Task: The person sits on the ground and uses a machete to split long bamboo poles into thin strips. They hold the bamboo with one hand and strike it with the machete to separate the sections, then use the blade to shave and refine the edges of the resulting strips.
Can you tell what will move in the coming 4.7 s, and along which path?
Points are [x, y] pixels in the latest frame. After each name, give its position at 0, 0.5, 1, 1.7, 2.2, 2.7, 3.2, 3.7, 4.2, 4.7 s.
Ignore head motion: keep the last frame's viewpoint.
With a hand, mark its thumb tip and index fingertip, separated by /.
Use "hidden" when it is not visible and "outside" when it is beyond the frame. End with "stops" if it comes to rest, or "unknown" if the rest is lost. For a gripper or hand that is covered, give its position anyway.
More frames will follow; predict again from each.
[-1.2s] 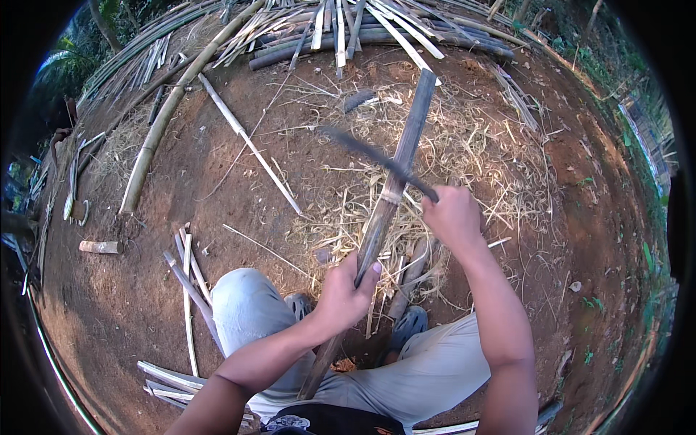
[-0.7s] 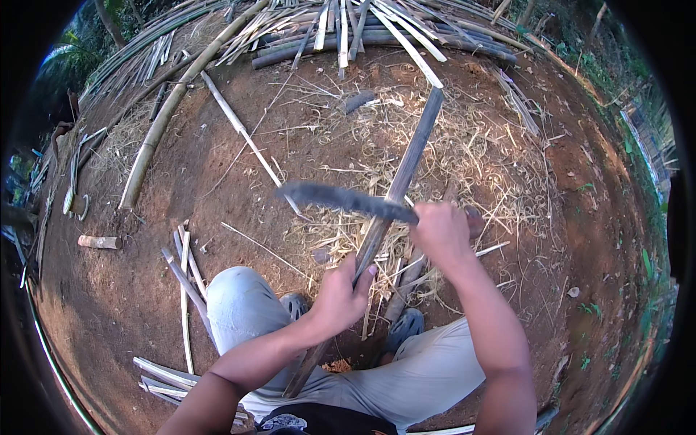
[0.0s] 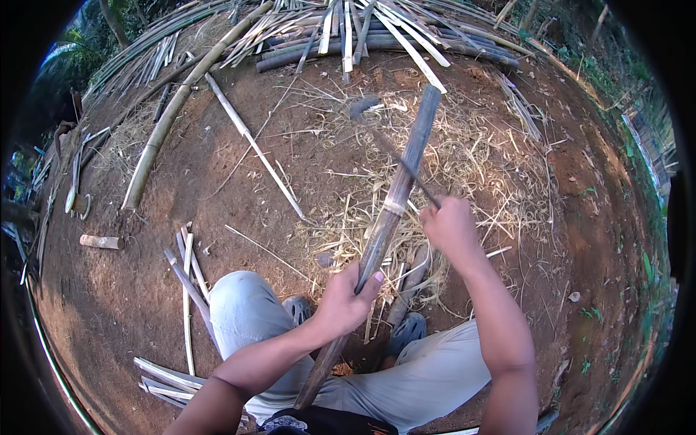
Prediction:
machete: [412, 176] [397, 162] [456, 125] [412, 165] [390, 183] [378, 192] [356, 243] [348, 258] [370, 272] [375, 241]
gray split bamboo slat: [387, 223] [385, 222] [390, 235] [386, 226] [390, 235] [391, 239] [384, 232] [384, 232] [398, 238] [406, 230]
left hand: [378, 274]/[368, 283] [380, 269]/[373, 281] [379, 277]/[373, 288] [380, 266]/[382, 256] [390, 269]/[389, 271] [392, 273]/[390, 270] [385, 264]/[386, 268] [381, 267]/[390, 282] [387, 277]/[395, 286] [393, 277]/[400, 283]
right hand: [422, 219]/[424, 220] [424, 210]/[429, 217] [453, 191]/[456, 194] [433, 219]/[431, 240] [440, 229]/[424, 191] [434, 233]/[410, 196] [411, 257]/[393, 226] [420, 267]/[395, 240] [419, 245]/[427, 240] [421, 224]/[431, 232]

